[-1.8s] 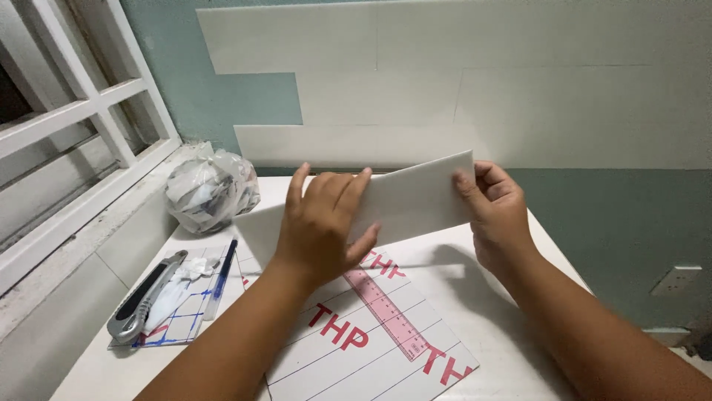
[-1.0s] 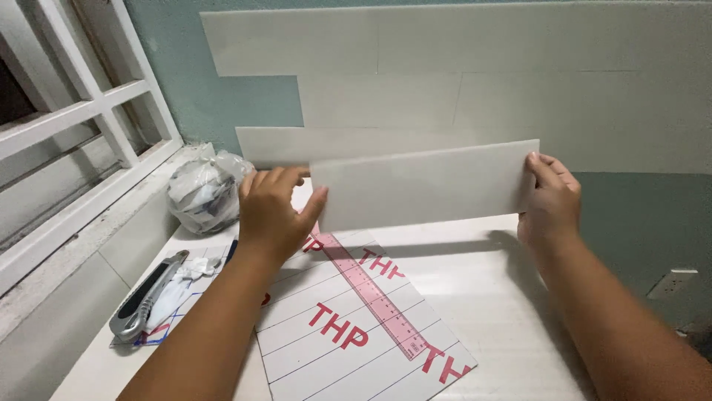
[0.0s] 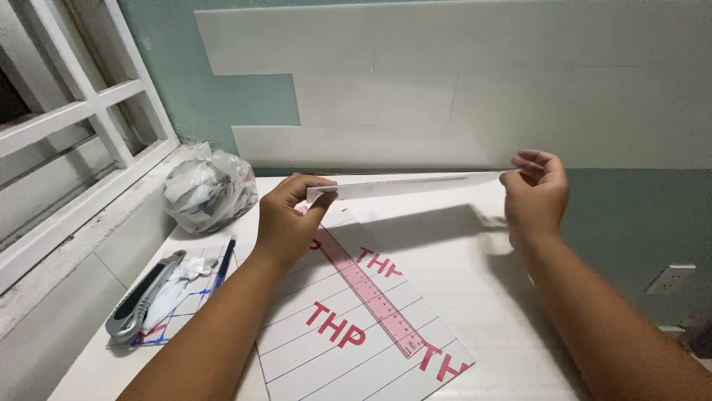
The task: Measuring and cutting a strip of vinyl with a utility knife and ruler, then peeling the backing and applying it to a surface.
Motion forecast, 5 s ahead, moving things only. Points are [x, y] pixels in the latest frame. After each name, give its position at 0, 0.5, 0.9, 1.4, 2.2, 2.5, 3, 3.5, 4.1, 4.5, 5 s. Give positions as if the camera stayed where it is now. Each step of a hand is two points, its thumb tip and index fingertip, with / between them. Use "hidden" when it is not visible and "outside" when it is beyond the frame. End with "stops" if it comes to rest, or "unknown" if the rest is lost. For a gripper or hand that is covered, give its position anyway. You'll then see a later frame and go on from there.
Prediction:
white vinyl strip: [414, 183] [401, 200] [401, 206] [401, 208] [406, 192] [388, 194] [402, 199] [405, 204] [405, 209] [405, 208] [400, 195]
left hand: [332, 198]/[333, 187] [347, 204]/[352, 202] [354, 209]/[361, 209] [357, 218]/[364, 215] [334, 197]/[330, 186] [322, 195]/[318, 189] [335, 196]/[333, 185] [346, 206]/[353, 203] [353, 209]/[362, 208] [352, 209]/[362, 208] [321, 193]/[327, 188]
right hand: [506, 179]/[521, 156] [412, 211]/[407, 201] [410, 220]/[405, 215] [414, 216]/[407, 216] [441, 188]/[447, 206] [444, 199]/[438, 178] [429, 193]/[429, 183] [414, 207]/[410, 203] [413, 213]/[410, 212] [418, 205]/[416, 210] [481, 180]/[509, 154]

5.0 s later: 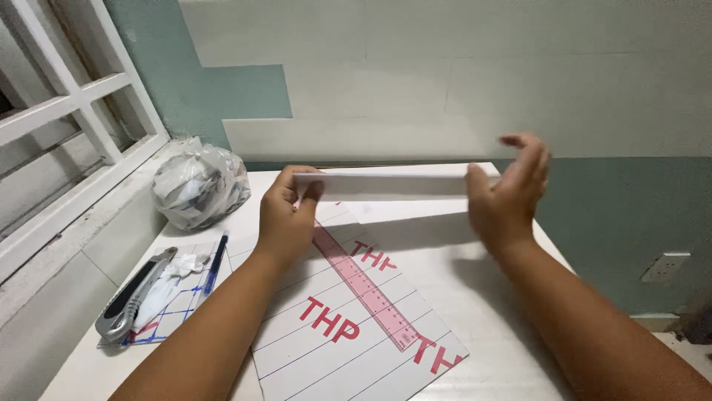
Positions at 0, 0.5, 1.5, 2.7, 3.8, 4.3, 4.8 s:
white vinyl strip: [395, 186] [393, 182] [379, 181] [367, 197] [388, 227] [390, 229] [384, 229]
left hand: [314, 186]/[320, 181] [303, 178]/[312, 179] [290, 183]/[275, 166] [346, 202]/[355, 176] [368, 222]/[391, 208] [370, 224]/[397, 210] [365, 222]/[391, 207]
right hand: [477, 170]/[506, 143] [499, 163]/[490, 163] [475, 173]/[475, 175] [435, 206]/[430, 147] [420, 219]/[448, 141] [429, 207]/[457, 137] [435, 210]/[472, 131]

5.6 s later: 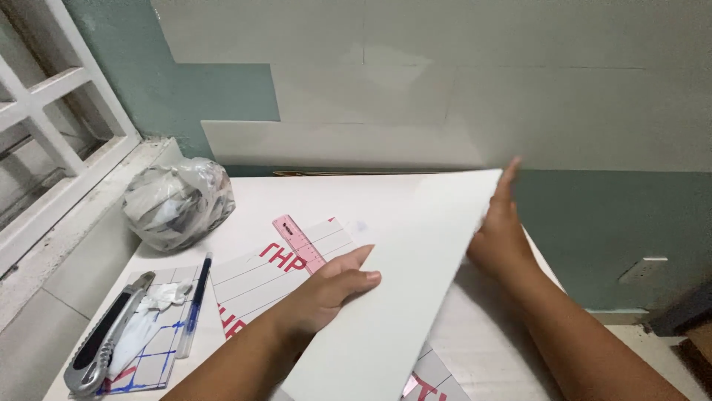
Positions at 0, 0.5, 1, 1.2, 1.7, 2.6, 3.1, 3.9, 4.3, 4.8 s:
white vinyl strip: [406, 284] [403, 270] [332, 185] [337, 181] [303, 185] [387, 208] [424, 210] [423, 209] [413, 223] [421, 237]
large THP-printed vinyl sheet: [278, 292] [278, 292] [278, 292] [278, 292] [278, 292] [278, 292] [314, 340] [304, 321] [309, 315] [310, 315]
pink ruler: [299, 243] [299, 243] [299, 243] [299, 243] [299, 243] [299, 243] [335, 305] [320, 294] [326, 284] [329, 290]
left hand: [377, 274]/[400, 253] [377, 271]/[397, 241] [340, 229]/[342, 210] [345, 231]/[344, 212] [326, 208]/[323, 209] [302, 208]/[296, 205] [359, 286]/[323, 265] [342, 259]/[303, 232] [344, 235]/[323, 215] [348, 240]/[325, 207]
right hand: [454, 221]/[521, 158] [476, 230]/[505, 171] [414, 247]/[389, 224] [402, 258]/[390, 235] [424, 250]/[425, 239] [498, 185]/[501, 186] [510, 195]/[513, 198] [513, 205]/[513, 199] [496, 219]/[495, 226] [512, 244]/[511, 249]

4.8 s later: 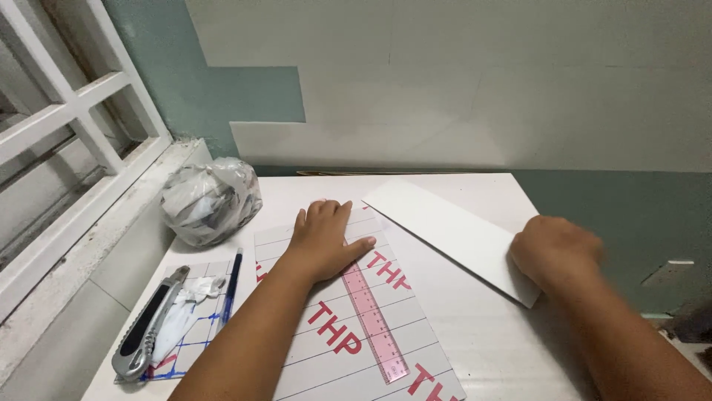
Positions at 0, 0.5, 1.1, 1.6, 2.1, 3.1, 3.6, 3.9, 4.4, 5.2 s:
white vinyl strip: [451, 236] [448, 229] [468, 250] stops
left hand: [373, 240]/[350, 207] [367, 242]/[350, 209] [360, 228]/[342, 204] [361, 226]/[348, 202] [354, 222]/[343, 202] [340, 218]/[328, 206] [370, 215]/[371, 220] [370, 223]/[376, 226] [294, 224]/[291, 227] [308, 217]/[296, 213]
right hand: [539, 246]/[536, 251] [402, 220]/[398, 207] [391, 215]/[379, 195] [383, 199]/[376, 208] [389, 203]/[386, 214] [400, 217]/[409, 232] [385, 206]/[378, 208] [376, 212]/[369, 212] [387, 216]/[382, 217] [416, 235]/[441, 204]

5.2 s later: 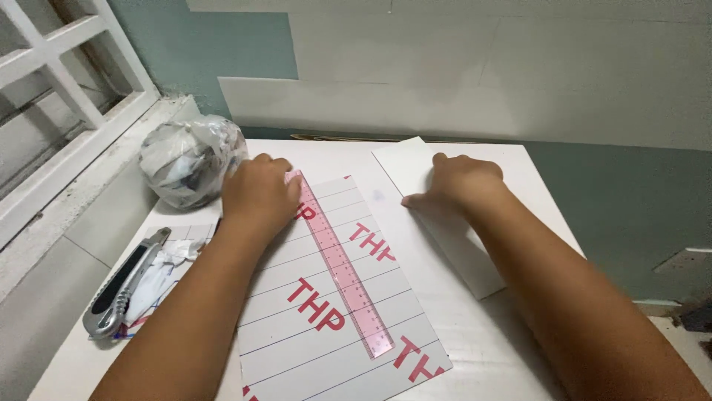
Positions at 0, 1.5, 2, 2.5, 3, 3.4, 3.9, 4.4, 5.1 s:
large white tissue: [148, 286] [148, 286] [156, 268] [179, 272] [232, 224] [408, 136] [463, 154] [463, 270] [431, 208]
small vinyl offcut with blue grid: [167, 287] [176, 289] [191, 284] [207, 282] [191, 278] stops
grey and black utility knife: [123, 282] [140, 259] [159, 245] [168, 239] [164, 260] [161, 276] stops
blue pen: [212, 248] [212, 248] [226, 256] stops
small crumpled tissue wad: [181, 251] [181, 251] [196, 244] [208, 253] stops
left hand: [296, 177]/[285, 172] [154, 299]/[151, 284] [148, 277]/[147, 273] [168, 264]/[177, 262] [236, 222]/[236, 209] [394, 152]/[387, 147] [428, 258]/[413, 209] [445, 280]/[412, 201] [451, 301]/[408, 201]
right hand: [409, 203]/[442, 171] [352, 241]/[364, 218] [353, 244]/[364, 218] [350, 241]/[365, 216] [328, 203]/[333, 210] [402, 136]/[401, 143] [462, 152]/[465, 152] [479, 299]/[464, 270] [456, 239]/[431, 211]

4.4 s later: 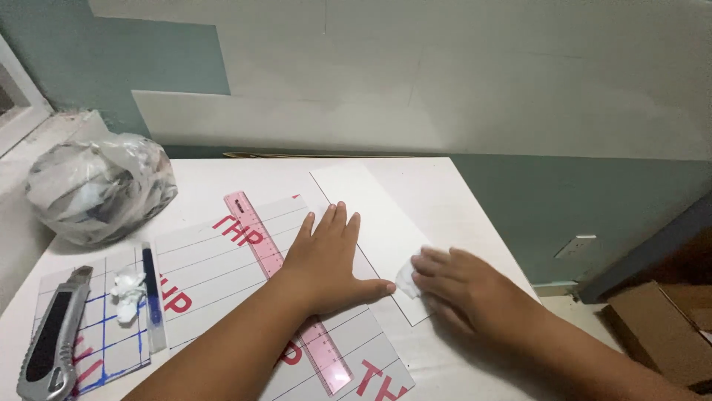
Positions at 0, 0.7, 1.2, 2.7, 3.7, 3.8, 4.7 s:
large white tissue: [411, 277] [375, 221] [378, 222] [383, 240] [334, 165] [337, 177] [349, 201]
left hand: [394, 289]/[355, 215] [401, 309]/[351, 215] [407, 305]/[351, 223] [402, 308]/[349, 213] [400, 306]/[346, 211] [401, 302]/[345, 210] [396, 300]/[345, 211]
right hand: [427, 303]/[411, 277] [400, 247]/[374, 222] [400, 247]/[371, 224] [420, 267]/[386, 247] [332, 166]/[340, 161] [342, 185]/[337, 175] [364, 217]/[344, 207]

